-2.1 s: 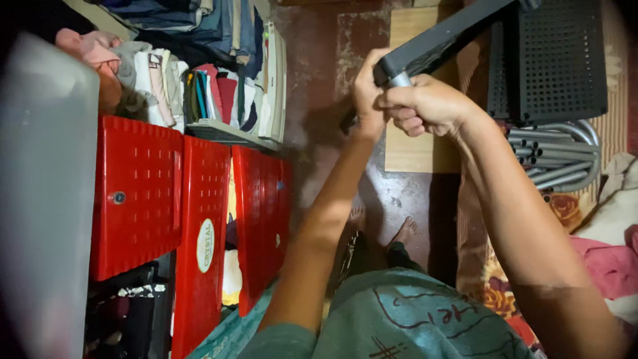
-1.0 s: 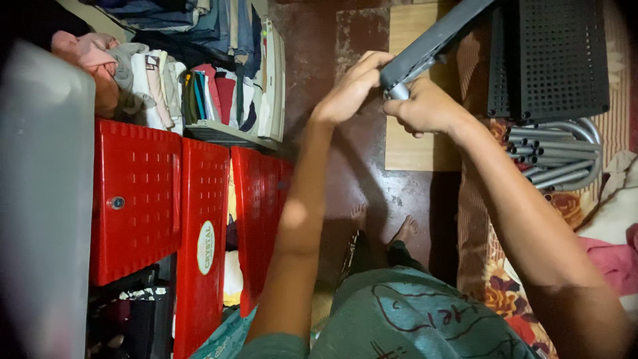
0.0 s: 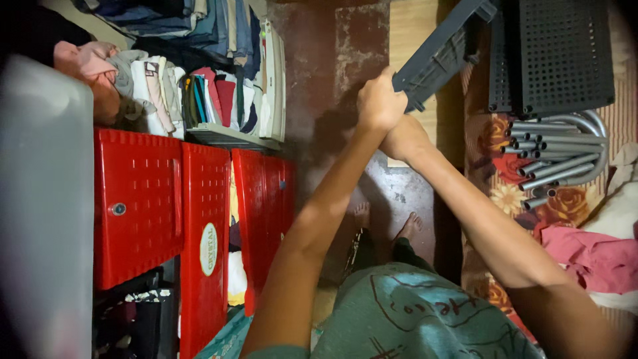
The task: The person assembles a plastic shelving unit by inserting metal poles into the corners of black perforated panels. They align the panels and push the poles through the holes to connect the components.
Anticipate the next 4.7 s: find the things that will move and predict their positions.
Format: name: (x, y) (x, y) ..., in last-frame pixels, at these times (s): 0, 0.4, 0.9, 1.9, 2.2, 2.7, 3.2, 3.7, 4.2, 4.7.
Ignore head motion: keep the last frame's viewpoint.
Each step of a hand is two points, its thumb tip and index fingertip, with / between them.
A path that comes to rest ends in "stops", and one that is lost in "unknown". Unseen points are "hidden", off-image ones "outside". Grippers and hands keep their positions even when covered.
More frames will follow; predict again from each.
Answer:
black perforated shelf panel: (433, 62) (413, 54) (400, 60) (387, 101) (388, 96) (383, 92) (387, 103) (389, 101) (406, 107) (408, 112)
short silver tube leg: (381, 120) (376, 125) (370, 132) hidden hidden (314, 129) (310, 131) (316, 137) (328, 143) (332, 144)
left hand: (397, 93)/(393, 76) (382, 81)/(381, 72) (372, 85)/(366, 72) (376, 97)/(372, 83) (374, 98)/(369, 82) (385, 74)/(379, 56) (396, 76)/(405, 53) (404, 81)/(410, 54) (415, 87)/(423, 65) (419, 89)/(422, 71)
right hand: (369, 135)/(376, 131) (373, 128)/(371, 118) (374, 86)/(381, 80) (398, 74)/(400, 78) (429, 77)/(446, 50) (427, 73)/(429, 47) (421, 74)/(424, 57) (428, 89)/(441, 65) (453, 109)/(464, 94) (494, 139)/(503, 133)

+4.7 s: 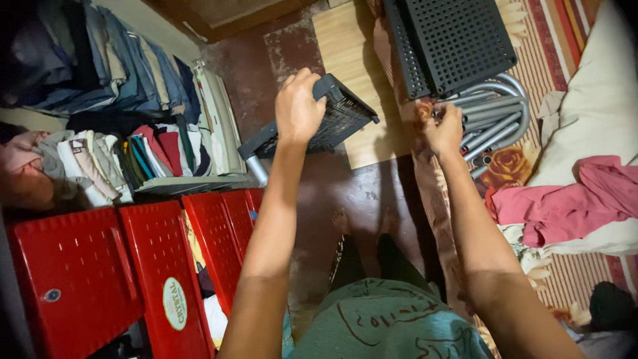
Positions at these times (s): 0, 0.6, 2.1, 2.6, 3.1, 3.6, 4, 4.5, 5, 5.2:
black perforated shelf panel: (321, 122) (332, 121) (331, 112) (337, 115) (346, 115) (336, 116) (310, 116) (274, 99) (245, 72) (247, 62)
short silver tube leg: (257, 171) (263, 171) (264, 166) (268, 167) (274, 159) (269, 163) (248, 173) (219, 172) (198, 140) (199, 130)
short silver tube leg: (482, 161) hidden hidden hidden (444, 123) (395, 80) (343, 104) (293, 106) (280, 99) (278, 91)
left hand: (324, 98)/(321, 82) (329, 100)/(325, 84) (331, 97)/(329, 87) (335, 100)/(331, 84) (339, 96)/(335, 82) (333, 94)/(329, 79) (305, 93)/(301, 76) (278, 81)/(270, 60) (269, 61)/(262, 42) (271, 56)/(264, 32)
right hand: (431, 117)/(438, 109) (457, 153)/(468, 147) (460, 158)/(464, 151) (470, 152)/(475, 154) (442, 127)/(449, 119) (385, 88)/(385, 67) (330, 111)/(332, 96) (314, 107)/(304, 100) (306, 92)/(299, 91) (304, 86)/(300, 80)

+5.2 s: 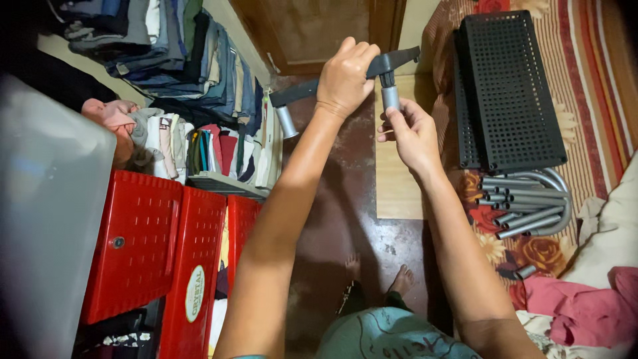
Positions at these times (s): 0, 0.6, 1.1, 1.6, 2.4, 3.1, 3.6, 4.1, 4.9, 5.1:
black perforated shelf panel: (349, 76) (352, 95) (354, 100) (353, 102) (354, 106) stops
short silver tube leg: (286, 122) (290, 137) (293, 141) (293, 142) (296, 148) stops
short silver tube leg: (391, 101) (392, 116) (396, 118) (397, 119) (402, 126) (397, 126) (398, 126) stops
left hand: (370, 77)/(375, 56) (374, 100)/(380, 75) (380, 104)/(385, 79) (376, 103)/(383, 80) (381, 104)/(383, 83) (379, 102)/(382, 82) (380, 102)/(382, 83) (380, 104)/(386, 83) stops
right hand: (391, 109)/(385, 104) (390, 124)/(391, 115) (394, 117)/(389, 119) (393, 120)/(386, 113) (389, 126)/(393, 110) (401, 124)/(393, 121) (405, 123)/(390, 118) (397, 124)/(401, 128) (396, 120)/(390, 111) (391, 122)/(393, 111)

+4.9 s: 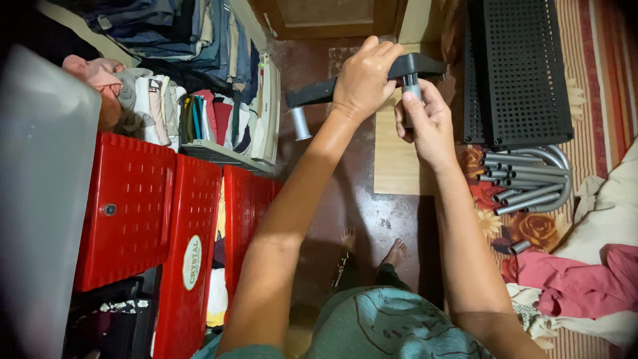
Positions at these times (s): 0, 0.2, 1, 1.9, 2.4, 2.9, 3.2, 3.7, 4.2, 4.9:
right hand: (407, 93)/(401, 84) (401, 95)/(404, 84) (417, 88)/(400, 91) (419, 86)/(403, 90) (409, 88)/(402, 92) (413, 87)/(400, 93) (403, 89)/(413, 78) (424, 89)/(398, 96) (411, 87)/(398, 100) (415, 89)/(396, 95)

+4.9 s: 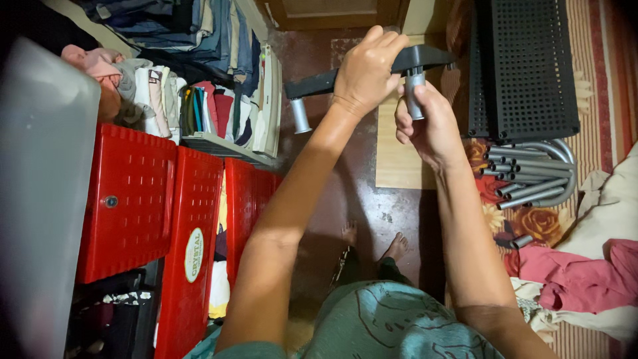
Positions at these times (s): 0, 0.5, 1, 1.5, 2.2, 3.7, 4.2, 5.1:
black perforated shelf panel: (369, 70) (373, 72) (371, 71) (376, 74) (372, 74) (372, 78) (364, 89) (372, 83)
left hand: (395, 72)/(404, 44) (396, 70)/(404, 45) (396, 73)/(403, 49) (399, 77)/(408, 52) (393, 79)/(400, 55) (395, 83)/(405, 59) (394, 87)/(402, 62) (399, 85)/(408, 59)
right hand: (420, 85)/(401, 91) (407, 89)/(405, 93) (425, 83)/(401, 90) (409, 90)/(403, 104) (411, 92)/(397, 101) (412, 89)/(405, 105) (398, 97)/(399, 110) (403, 95)/(411, 113)

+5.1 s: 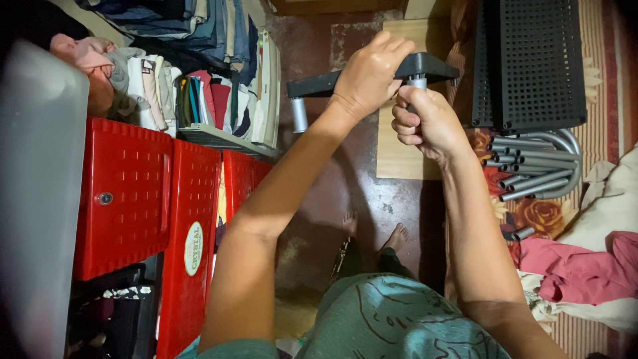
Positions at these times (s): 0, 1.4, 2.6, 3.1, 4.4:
black perforated shelf panel: (372, 76) (359, 112) (374, 85) (362, 76) (379, 37)
short silver tube leg: (299, 115) (287, 123) (278, 55) (272, 65) (294, 99)
short silver tube leg: (417, 95) (411, 105) hidden (408, 85) (408, 110)
left hand: (400, 78)/(409, 50) (390, 82)/(403, 57) (418, 55)/(427, 22) (399, 59)/(422, 38) (384, 58)/(386, 54)
right hand: (403, 89)/(412, 108) (426, 102)/(431, 68) (416, 74)/(417, 42) (416, 75)/(412, 58) (404, 127)/(398, 122)

